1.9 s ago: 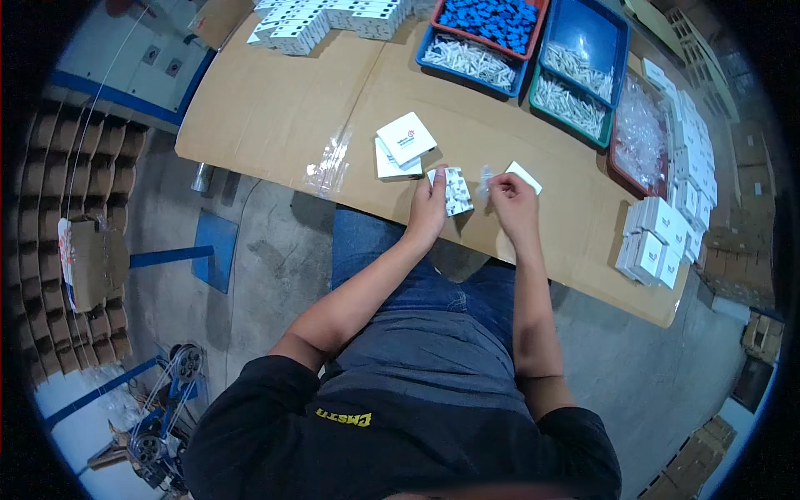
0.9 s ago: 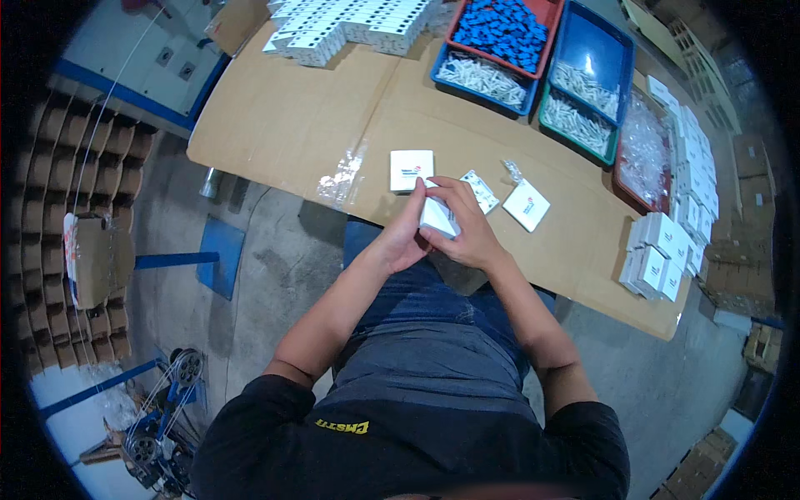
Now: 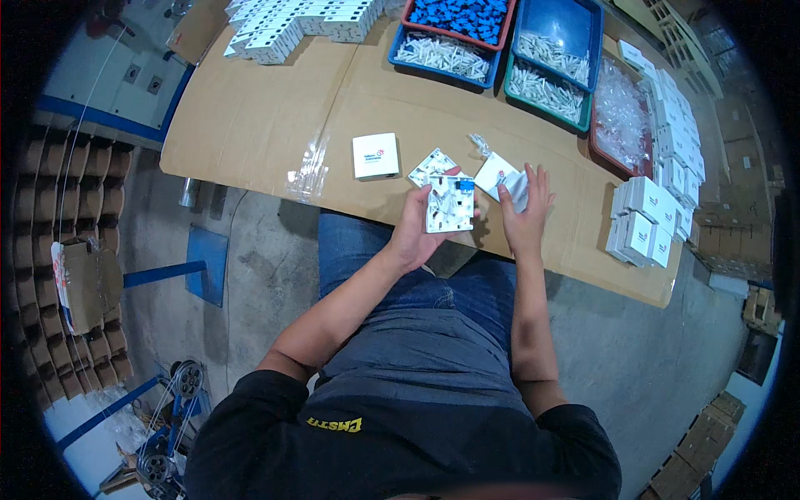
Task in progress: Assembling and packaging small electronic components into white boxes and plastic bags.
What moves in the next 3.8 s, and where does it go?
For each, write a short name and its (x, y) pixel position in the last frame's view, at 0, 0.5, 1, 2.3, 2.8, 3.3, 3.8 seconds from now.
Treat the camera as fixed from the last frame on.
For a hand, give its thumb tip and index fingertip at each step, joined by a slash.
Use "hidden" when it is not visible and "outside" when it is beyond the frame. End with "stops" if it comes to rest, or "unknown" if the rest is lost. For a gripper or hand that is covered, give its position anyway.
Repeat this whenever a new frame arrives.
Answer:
white plastic box base: (450, 205) (438, 198) (430, 203) (424, 203) (431, 201) (426, 225) (429, 223)
small blue connector: (465, 186) (458, 185) (451, 191) (444, 188) (440, 183) (431, 207) hidden
left hand: (428, 181)/(464, 175) (442, 215)/(452, 178) (436, 215)/(442, 181) (431, 215)/(434, 184) (407, 192)/(424, 165) (422, 188)/(446, 198) (412, 188)/(441, 195)
right hand: (508, 188)/(524, 170) (450, 189)/(450, 186) (445, 194)/(441, 187) (438, 194)/(444, 183) (436, 196)/(440, 171) (431, 220)/(435, 200) (426, 218)/(424, 187)

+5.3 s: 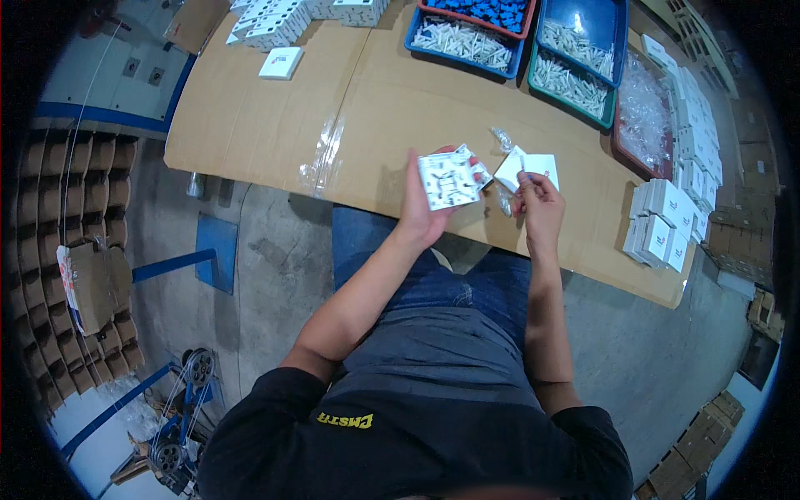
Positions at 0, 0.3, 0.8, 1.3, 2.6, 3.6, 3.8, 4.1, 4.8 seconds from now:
white plastic box base: (448, 179) (399, 165) (386, 145) stops
white plastic box base: (280, 67) (280, 67) (275, 70) (405, 126) (460, 216) (473, 216) (479, 217) (471, 214) (419, 186)
white square lid with logo: (280, 61) (280, 61) (273, 64) (411, 130) (472, 215) (571, 200) (588, 181) stops
left hand: (411, 152)/(456, 150) (394, 148)/(396, 140) (288, 73)/(245, 72) (418, 164)/(392, 132) (435, 171)/(473, 179) (464, 207)/(478, 179) (472, 222)/(484, 184) (467, 223)/(480, 190) (418, 193)/(413, 157)
right hand: (521, 175)/(519, 177) (498, 100)/(495, 102) (493, 143)/(489, 164) (442, 140)/(456, 115) (439, 231)/(452, 175) (552, 189)/(580, 176) (488, 202)/(503, 189) (469, 203)/(474, 189) (468, 206)/(474, 188)

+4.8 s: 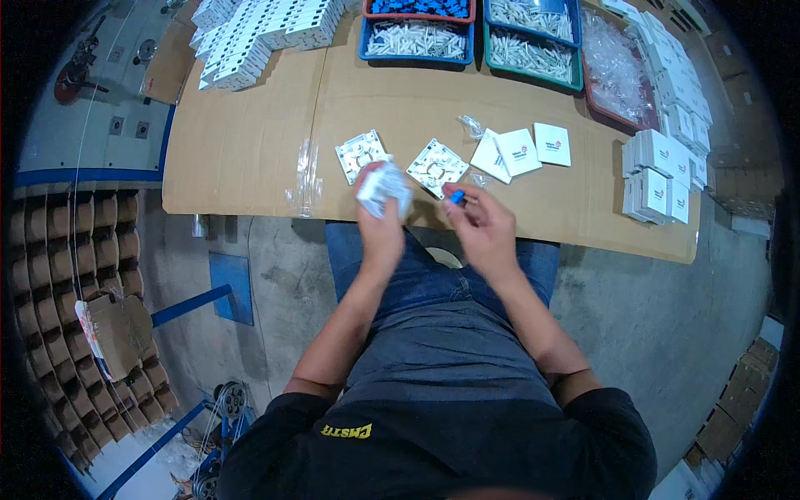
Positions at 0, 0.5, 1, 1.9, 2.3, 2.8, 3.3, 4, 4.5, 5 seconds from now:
white plastic box base: (438, 166) (438, 166) (438, 166) (438, 166) (444, 165) (432, 171) (431, 176) (419, 161) stops
white plastic box base: (384, 190) (408, 192) (449, 209) (475, 196) (524, 185) (504, 190) (491, 177) (463, 189) (447, 196) (462, 201)
white square lid with logo: (552, 144) (552, 144) (552, 144) (552, 144) (552, 144) (552, 144) (552, 144) (555, 144) (562, 134) (532, 168)
small clear bag of screws: hidden hidden (483, 196) (541, 174) stops
left hand: (396, 197)/(384, 163) (400, 186)/(398, 163) (429, 186)/(447, 176) (457, 200)/(466, 194) (442, 167)/(431, 140) (437, 161)/(437, 136) (412, 148)/(431, 143) (434, 162)/(468, 156) (416, 165)/(455, 157) (434, 162)/(484, 174)
right hand: (446, 200)/(450, 181) (473, 58)/(473, 44) (490, 203)/(491, 201) (484, 206)/(476, 179) (561, 172)/(507, 151) (522, 183)/(497, 151) (474, 188)/(499, 148) (543, 154)/(552, 145) (588, 140)/(550, 103) (580, 159)/(514, 134)

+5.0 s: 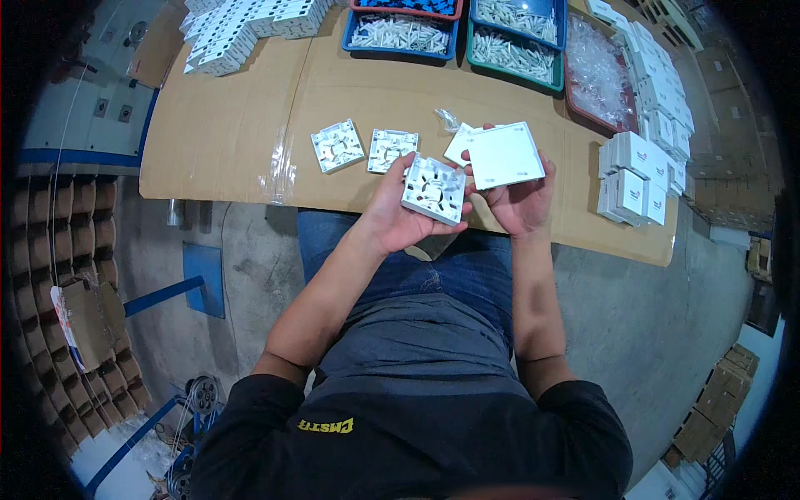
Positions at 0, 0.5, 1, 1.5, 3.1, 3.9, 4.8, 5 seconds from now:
white plastic box base: (434, 190) (415, 226) (399, 207) (406, 217) (429, 217) (437, 189) (520, 199) (619, 189)
white square lid with logo: (504, 155) (443, 219) (435, 198) (424, 204) (442, 221) (439, 199) (520, 194) (621, 188)
left hand: (408, 150)/(457, 164) (423, 167)/(467, 185) (387, 160)/(442, 172) (392, 164)/(436, 172) (447, 224)/(451, 216) (427, 202)/(425, 176) (430, 192)/(427, 162) (396, 178)/(396, 153)
right hand: (554, 151)/(489, 126) (467, 245)/(427, 191) (456, 230)/(431, 177) (443, 235)/(418, 191) (443, 162)/(447, 179) (445, 205)/(454, 177) (494, 221)/(525, 176) (594, 184)/(629, 187)

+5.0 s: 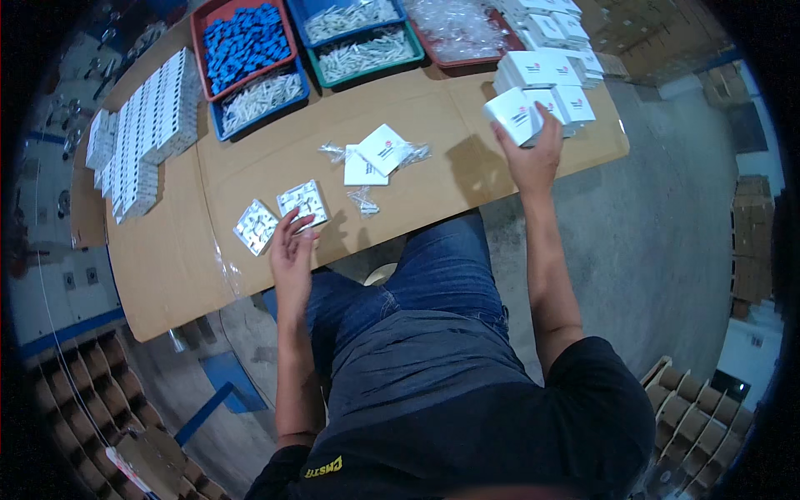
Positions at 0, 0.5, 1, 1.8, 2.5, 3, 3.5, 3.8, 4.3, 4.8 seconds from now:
white plastic box base: (255, 226) (255, 226) (259, 220) (257, 235) (303, 219) (298, 232) (302, 241) (310, 245) (346, 250) (314, 219)
white plastic box base: (510, 120) (542, 110) stops
white square lid with logo: (385, 149) (385, 149) (385, 149) (403, 117) (368, 164) (319, 225) (316, 234) (317, 237) (352, 248) (319, 222)
white square lid with logo: (515, 116) (546, 104) stops
left hand: (310, 231)/(302, 208) (278, 231)/(272, 216) (254, 236)/(245, 226) (242, 235)/(237, 229) (261, 229)/(283, 189) (272, 216)/(309, 192) (282, 216)/(317, 195) (286, 221)/(321, 204) (370, 259)/(364, 235) (329, 239)/(311, 215)
right hand: (496, 126)/(533, 107) (525, 109)/(557, 104) (521, 111)/(546, 102) (421, 112)/(404, 89) (402, 137)/(354, 139) (330, 258)/(308, 205) (325, 267)/(303, 217) (327, 267)/(302, 222) (331, 185)/(342, 212) (346, 205)/(343, 186)

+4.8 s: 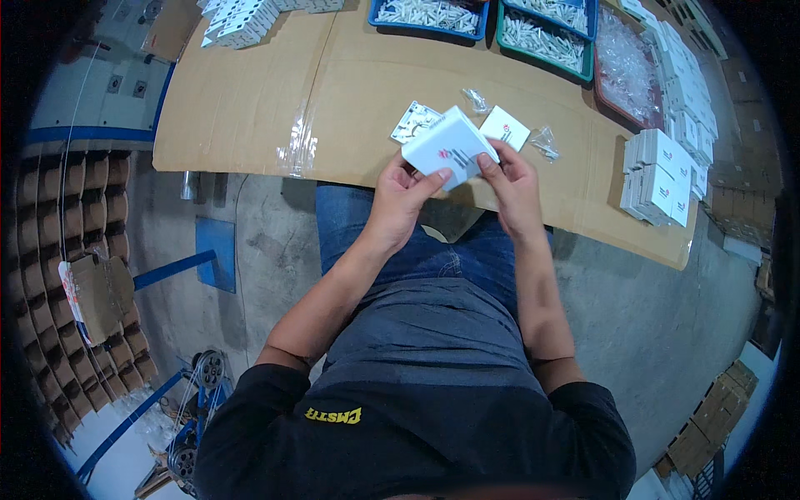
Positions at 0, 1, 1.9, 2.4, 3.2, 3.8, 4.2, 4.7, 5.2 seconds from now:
white plastic box base: (414, 122) (414, 122) (414, 122) (414, 122) (420, 123) (435, 151) (432, 142) (433, 143) (429, 149)
white plastic box base: (448, 146) (477, 180) (556, 154) (607, 152) (612, 145) stops
white square lid with logo: (505, 129) (505, 129) (505, 129) (505, 129) (532, 118) (474, 142) (452, 153) stops
white square lid with logo: (452, 152) (467, 192) (561, 156) (612, 148) (616, 142) stops
left hand: (445, 172)/(436, 141) (463, 174)/(460, 152) (433, 155)/(433, 141) (410, 155)/(391, 127) (421, 155)/(389, 104) (400, 123)/(439, 108) (413, 136)/(440, 100) (414, 139)/(441, 100) (427, 147)/(433, 107)
right hand: (480, 154)/(481, 136) (469, 193)/(473, 173) (538, 177)/(566, 159) (590, 156)/(605, 151) (524, 137)/(534, 105) (470, 156)/(475, 117) (426, 172)/(450, 122) (425, 173)/(450, 123) (424, 178)/(439, 126)

